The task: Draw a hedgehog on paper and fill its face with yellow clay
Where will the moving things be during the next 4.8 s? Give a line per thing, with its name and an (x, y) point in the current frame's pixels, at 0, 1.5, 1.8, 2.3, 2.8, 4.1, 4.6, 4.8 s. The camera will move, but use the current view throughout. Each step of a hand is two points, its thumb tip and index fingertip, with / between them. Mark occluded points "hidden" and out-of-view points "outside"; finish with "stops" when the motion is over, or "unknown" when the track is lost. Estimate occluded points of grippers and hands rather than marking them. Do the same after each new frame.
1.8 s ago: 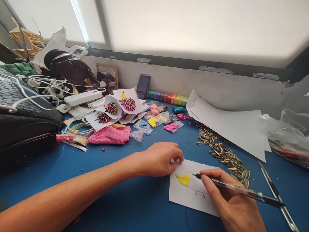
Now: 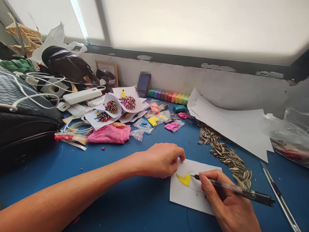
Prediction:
black and clear pen: (233, 189) (234, 189) (235, 190) (241, 190) (238, 189) stops
right hand: (203, 175)/(199, 182) (202, 176)/(200, 180) (202, 178)/(201, 180) (205, 177)/(204, 181) (204, 176)/(202, 178) stops

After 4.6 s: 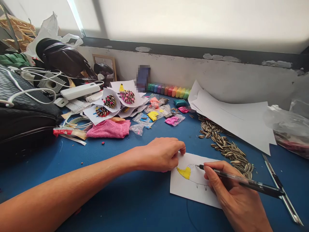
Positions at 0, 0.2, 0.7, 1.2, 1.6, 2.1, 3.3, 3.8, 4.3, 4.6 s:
black and clear pen: (239, 180) (240, 180) (240, 181) (243, 180) (242, 179) (242, 180) (243, 180) (244, 180) (249, 180) (246, 179)
right hand: (205, 167)/(203, 170) (206, 167)/(204, 170) (206, 168)/(204, 173) (207, 167)/(205, 170) (207, 168)/(205, 170) (206, 167)/(205, 171) (208, 168)/(207, 171) (207, 168)/(207, 172) (212, 167)/(211, 172) (210, 167)/(208, 171)

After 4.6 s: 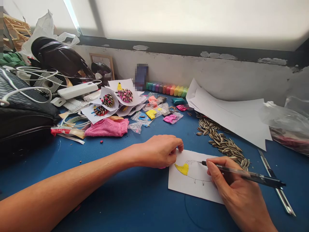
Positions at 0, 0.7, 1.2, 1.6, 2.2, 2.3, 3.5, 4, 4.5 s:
black and clear pen: (241, 173) (242, 174) (246, 174) (245, 175) (243, 174) (244, 174) (252, 180) (239, 176) (238, 176)

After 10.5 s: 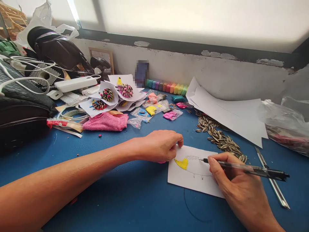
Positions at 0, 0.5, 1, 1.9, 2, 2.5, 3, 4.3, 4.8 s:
black and clear pen: (244, 168) (250, 167) (245, 167) (244, 167) (245, 167) (253, 167) (250, 170) (248, 171) (247, 172)
right hand: (207, 159)/(208, 166) (211, 157)/(212, 166) (209, 158)/(209, 164) (210, 160)/(210, 166) (210, 160)/(210, 166) (216, 156)/(216, 163) (212, 158)/(212, 164) (210, 161)/(210, 166) (210, 162)/(210, 168)

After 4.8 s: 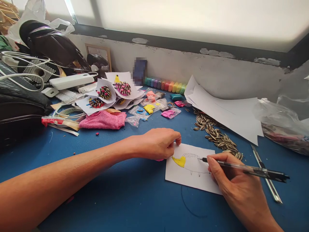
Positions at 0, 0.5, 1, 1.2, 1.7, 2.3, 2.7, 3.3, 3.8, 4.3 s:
black and clear pen: (243, 168) (249, 170) (246, 168) (246, 168) (250, 169) (246, 166) (249, 169) (259, 172) (249, 173) (253, 177)
right hand: (207, 159)/(208, 165) (210, 158)/(212, 165) (208, 159)/(209, 164) (209, 159)/(210, 166) (212, 158)/(213, 165) (210, 158)/(211, 164) (211, 158)/(212, 166) (219, 157)/(217, 164) (212, 163)/(210, 169) (213, 162)/(212, 172)

